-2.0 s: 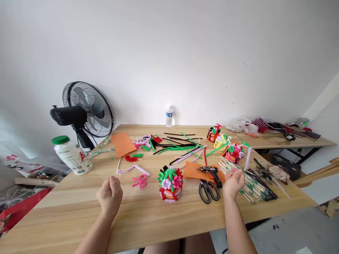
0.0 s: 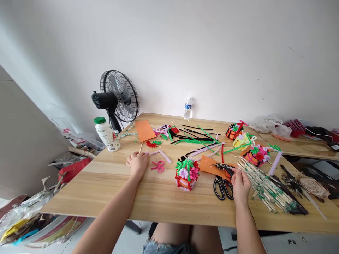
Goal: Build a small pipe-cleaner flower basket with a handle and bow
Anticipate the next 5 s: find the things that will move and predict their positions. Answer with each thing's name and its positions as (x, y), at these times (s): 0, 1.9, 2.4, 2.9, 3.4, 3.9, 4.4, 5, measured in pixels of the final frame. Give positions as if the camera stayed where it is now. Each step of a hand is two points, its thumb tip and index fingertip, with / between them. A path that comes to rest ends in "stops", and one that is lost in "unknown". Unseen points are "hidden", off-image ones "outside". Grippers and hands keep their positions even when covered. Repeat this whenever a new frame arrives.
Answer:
lilac pipe-cleaner handle: (160, 152) (198, 208) (208, 210) (202, 213) (192, 222) (193, 233) (229, 214) (231, 215)
black hot glue gun: (227, 169) (227, 169) (227, 169) (227, 169) (227, 169) (230, 170) (234, 172) (251, 159)
left hand: (146, 154)/(145, 154) (172, 192)/(164, 179) (189, 199)/(190, 205) (194, 204)/(195, 209) (183, 205)/(183, 210) (185, 216)/(186, 221) (226, 191)/(225, 184) (226, 195)/(227, 190)
right hand: (237, 169)/(232, 170) (216, 247)/(221, 208) (195, 202)/(191, 201) (194, 200)/(190, 201) (210, 195)/(206, 190) (229, 174)/(230, 172) (233, 174)/(236, 172) (246, 166)/(242, 163)

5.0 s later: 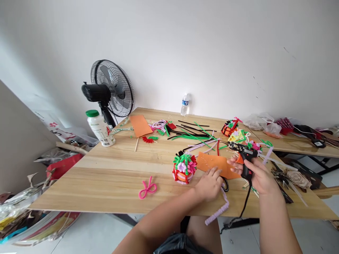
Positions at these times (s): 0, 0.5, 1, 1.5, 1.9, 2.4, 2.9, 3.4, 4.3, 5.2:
lilac pipe-cleaner handle: (225, 205) (194, 212) (195, 211) stops
black hot glue gun: (247, 153) (210, 146) (206, 145) (207, 145) (202, 145) (202, 146) (205, 146) (206, 144) stops
left hand: (222, 187)/(222, 183) (183, 199)/(187, 197) (183, 196)/(188, 195) (183, 195)/(187, 195) stops
right hand: (242, 160)/(238, 157) (209, 157)/(213, 160) (208, 154)/(206, 151) (209, 154)/(207, 152) (205, 153)/(203, 149) (206, 154)/(203, 149) (208, 154)/(206, 151) (209, 152)/(205, 146) (204, 148)/(200, 144) (206, 149)/(202, 144)

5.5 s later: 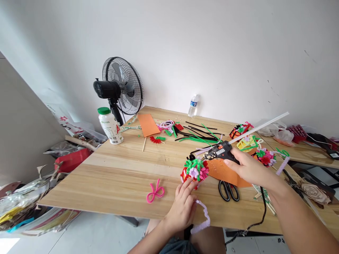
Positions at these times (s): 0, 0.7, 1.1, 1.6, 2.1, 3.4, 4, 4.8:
lilac pipe-cleaner handle: (208, 220) (208, 220) (207, 221) (221, 217) (224, 208) (223, 202) (222, 175) (205, 152)
black hot glue gun: (222, 152) (241, 159) (252, 162) (233, 170) (239, 171) stops
left hand: (192, 201)/(197, 201) (192, 201)/(198, 200) (191, 204)/(196, 203) (201, 200)/(200, 204) (207, 203)/(207, 209) (208, 206)/(207, 207) (204, 178)/(204, 179) (197, 159)/(199, 159)

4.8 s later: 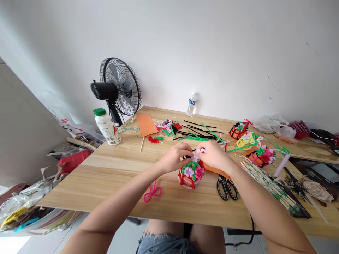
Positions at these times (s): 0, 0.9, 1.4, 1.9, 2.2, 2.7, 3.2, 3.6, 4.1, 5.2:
left hand: (192, 158)/(195, 158) (192, 159)/(194, 163) (193, 159)/(194, 163) (192, 161)/(197, 164) (191, 165)/(198, 164) (191, 165)/(197, 164) (190, 162)/(196, 159) (184, 165)/(197, 160) (183, 164)/(191, 161) (190, 166)/(198, 163)

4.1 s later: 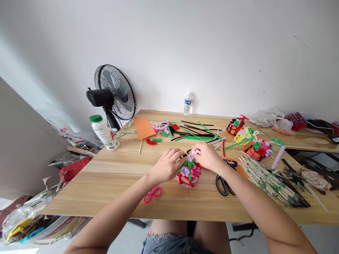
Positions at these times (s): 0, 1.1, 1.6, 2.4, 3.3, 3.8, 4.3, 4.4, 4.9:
left hand: (179, 162)/(188, 160) (186, 164)/(194, 161) (189, 159)/(192, 161) (181, 157)/(189, 154) (151, 177)/(153, 176) (151, 177)/(154, 175) (187, 166)/(191, 160) stops
right hand: (194, 153)/(191, 154) (194, 153)/(190, 155) (193, 154)/(189, 154) (203, 154)/(199, 145) (200, 148)/(201, 143) (200, 149)/(201, 143) (200, 149)/(196, 147) (200, 151)/(196, 148) (194, 155)/(192, 155)

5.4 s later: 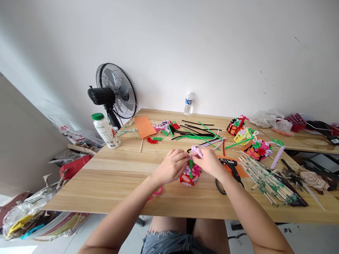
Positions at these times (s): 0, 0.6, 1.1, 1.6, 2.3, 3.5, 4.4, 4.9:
lilac pipe-cleaner handle: (197, 150) (196, 150) (197, 150) (197, 150) (200, 146) stops
left hand: (186, 164)/(193, 162) (187, 163)/(192, 162) (183, 161)/(190, 157) (179, 162)/(181, 160) (144, 173)/(146, 179) (185, 209)/(192, 213) (190, 231)/(192, 237) (190, 236)/(194, 241)
right hand: (194, 156)/(193, 159) (194, 157)/(193, 160) (194, 153)/(200, 159) (194, 154)/(199, 159) (200, 148)/(201, 144) (192, 206)/(188, 201) (192, 231)/(186, 234) (196, 237)/(192, 244)

